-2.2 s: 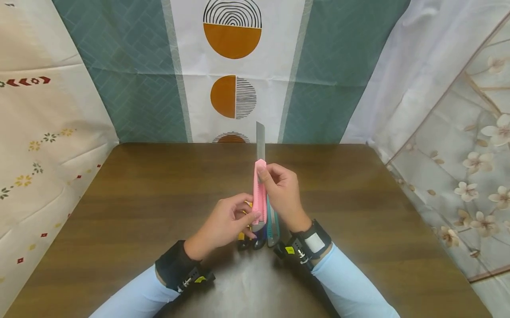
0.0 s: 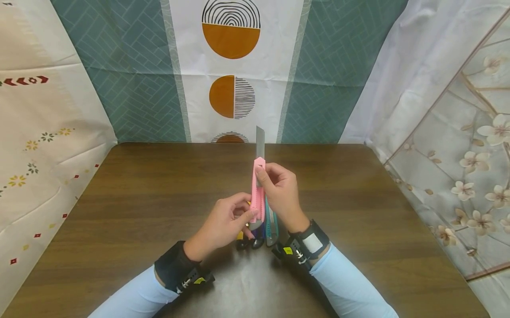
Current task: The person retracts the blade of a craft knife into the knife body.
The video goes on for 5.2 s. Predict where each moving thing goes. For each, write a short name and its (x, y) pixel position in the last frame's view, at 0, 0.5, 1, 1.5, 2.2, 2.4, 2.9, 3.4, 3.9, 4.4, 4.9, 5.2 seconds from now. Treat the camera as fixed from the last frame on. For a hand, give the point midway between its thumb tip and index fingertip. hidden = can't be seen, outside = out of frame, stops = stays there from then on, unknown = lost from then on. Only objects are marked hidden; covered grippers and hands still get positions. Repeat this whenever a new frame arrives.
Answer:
pink craft knife: (258, 189) (258, 187) (258, 186) (256, 185) (254, 184) (254, 185) (255, 182) (253, 182) (251, 180) stops
left hand: (258, 210) (256, 208) (256, 207) (256, 206) (253, 204) (253, 204) (252, 202) (250, 202) (248, 201) (247, 200) stops
right hand: (252, 171) (252, 171) (253, 173) (250, 173) (248, 175) (248, 174) (248, 177) (246, 178) (245, 179) stops

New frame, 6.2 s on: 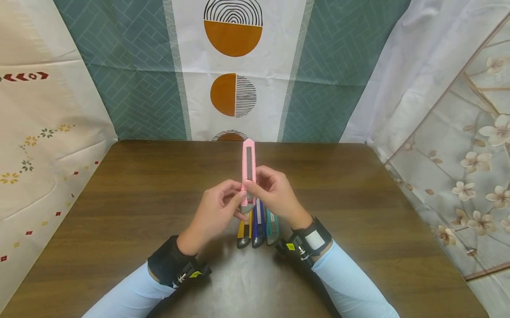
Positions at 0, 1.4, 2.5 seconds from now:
pink craft knife: (249, 174) (239, 173) (232, 218)
left hand: (246, 193) (238, 196) (228, 244)
right hand: (241, 183) (235, 183) (230, 209)

